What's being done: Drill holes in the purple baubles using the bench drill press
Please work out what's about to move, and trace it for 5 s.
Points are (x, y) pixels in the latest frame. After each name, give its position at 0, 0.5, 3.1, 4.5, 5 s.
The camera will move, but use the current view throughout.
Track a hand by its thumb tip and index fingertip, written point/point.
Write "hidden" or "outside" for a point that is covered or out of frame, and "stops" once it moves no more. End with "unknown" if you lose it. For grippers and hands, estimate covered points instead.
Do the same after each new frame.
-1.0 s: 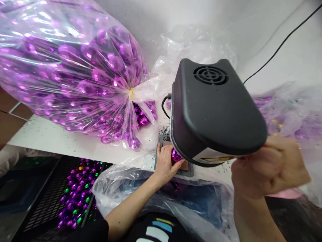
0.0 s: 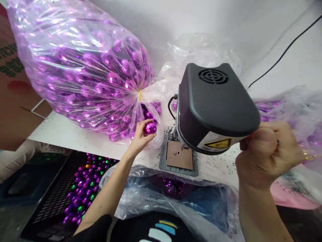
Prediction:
shiny purple bauble: (150, 128) (174, 153) (179, 156) hidden hidden
red-handled drill press lever: (252, 138) (256, 128) (251, 155) hidden hidden
left hand: (155, 133)/(152, 121) (180, 156)/(177, 146) (186, 157)/(183, 147) (147, 141)/(153, 135) (145, 138)/(145, 127)
right hand: (259, 126)/(239, 132) (265, 105)/(238, 117) (246, 147)/(231, 147) (256, 115)/(256, 140) (255, 114)/(262, 140)

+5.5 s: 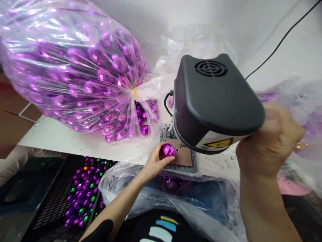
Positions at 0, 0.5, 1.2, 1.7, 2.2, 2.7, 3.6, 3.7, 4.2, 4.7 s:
shiny purple bauble: (168, 151) (180, 151) (179, 153) (180, 150) (179, 153) (180, 150) hidden hidden hidden hidden
shiny purple bauble: (145, 130) (145, 130) (145, 130) (145, 130) (145, 130) (145, 130) (144, 129) (141, 129) (168, 150) (177, 147)
red-handled drill press lever: hidden hidden (243, 170) (240, 174) (232, 177) (253, 149) hidden hidden hidden hidden
left hand: (174, 156)/(170, 144) (181, 153)/(180, 143) (185, 153)/(183, 149) (185, 154)/(184, 147) (186, 153)/(183, 146) (186, 153)/(182, 145) (150, 131)/(145, 122) (146, 131)/(139, 124) (173, 152)/(170, 143) (181, 152)/(177, 143)
right hand: (263, 105)/(237, 119) (263, 107)/(238, 121) (227, 159)/(223, 153) (224, 160)/(219, 156) (211, 163)/(215, 163) (244, 143)/(234, 141) (252, 124)/(241, 133) (253, 124)/(241, 132) (260, 110)/(239, 122) (267, 101)/(238, 116)

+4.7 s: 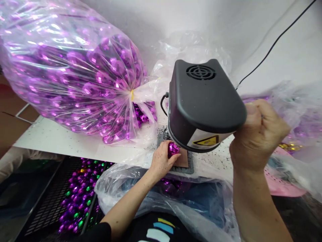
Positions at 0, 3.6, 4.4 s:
left hand: (177, 153)/(174, 144) (42, 59)/(28, 50) (100, 95)/(88, 82)
right hand: (251, 103)/(228, 117) (120, 182)/(115, 179) unknown

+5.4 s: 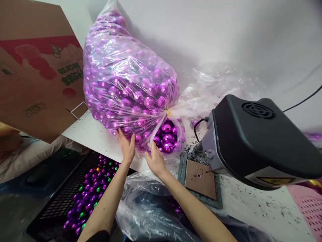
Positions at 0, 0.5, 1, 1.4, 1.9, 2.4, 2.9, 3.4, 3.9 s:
shiny purple bauble: hidden hidden hidden hidden (161, 142) (157, 138) (151, 137) (155, 143) (188, 169)
left hand: (135, 133)/(121, 127) (163, 152)/(161, 155) (158, 149)/(167, 145) (167, 158)/(174, 149) (166, 147)/(162, 136) (162, 137)/(156, 134) (154, 138)/(150, 135) (164, 150)/(154, 137) (193, 173)/(191, 162)
right hand: (147, 152)/(148, 138) (153, 171)/(153, 156) (161, 170)/(159, 163) (162, 176)/(158, 170) (171, 168)/(165, 160) (160, 161)/(163, 154) (156, 160)/(156, 153) (174, 182)/(168, 173) (205, 218)/(194, 199)

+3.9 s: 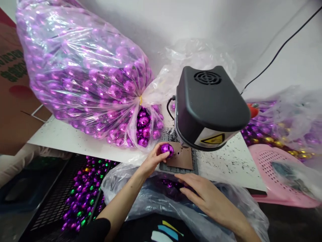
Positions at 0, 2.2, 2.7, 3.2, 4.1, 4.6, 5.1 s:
shiny purple bauble: (167, 151) (181, 153) (180, 154) (179, 155) (181, 152) (183, 185) hidden
red-handled drill press lever: (253, 111) hidden (254, 167) (237, 179) (254, 161) (258, 110) (261, 111)
left hand: (170, 153)/(169, 144) (185, 157)/(183, 146) (186, 158)/(185, 150) (185, 158)/(185, 148) (185, 157)/(183, 147) (183, 192)/(188, 177) (149, 136)/(151, 127)
right hand: (179, 187)/(172, 175) (241, 91)/(236, 110) (229, 148)/(229, 151) (221, 163)/(218, 162) (234, 147)/(231, 142) (239, 101)/(240, 115) (239, 102)/(235, 111)

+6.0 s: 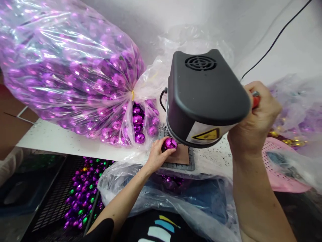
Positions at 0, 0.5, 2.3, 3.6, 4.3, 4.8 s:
shiny purple bauble: (170, 145) (178, 149) (177, 148) hidden hidden hidden
shiny purple bauble: hidden hidden hidden hidden (148, 133) (169, 146)
red-handled drill press lever: (255, 100) (254, 100) (242, 159) hidden (255, 101) (256, 101)
left hand: (173, 148)/(171, 140) (179, 152)/(178, 143) (182, 152)/(179, 142) (150, 134)/(155, 129) (143, 131)/(148, 125) (173, 150)/(169, 139)
right hand: (236, 87)/(233, 104) (239, 86)/(233, 104) (231, 151)/(222, 143) unknown

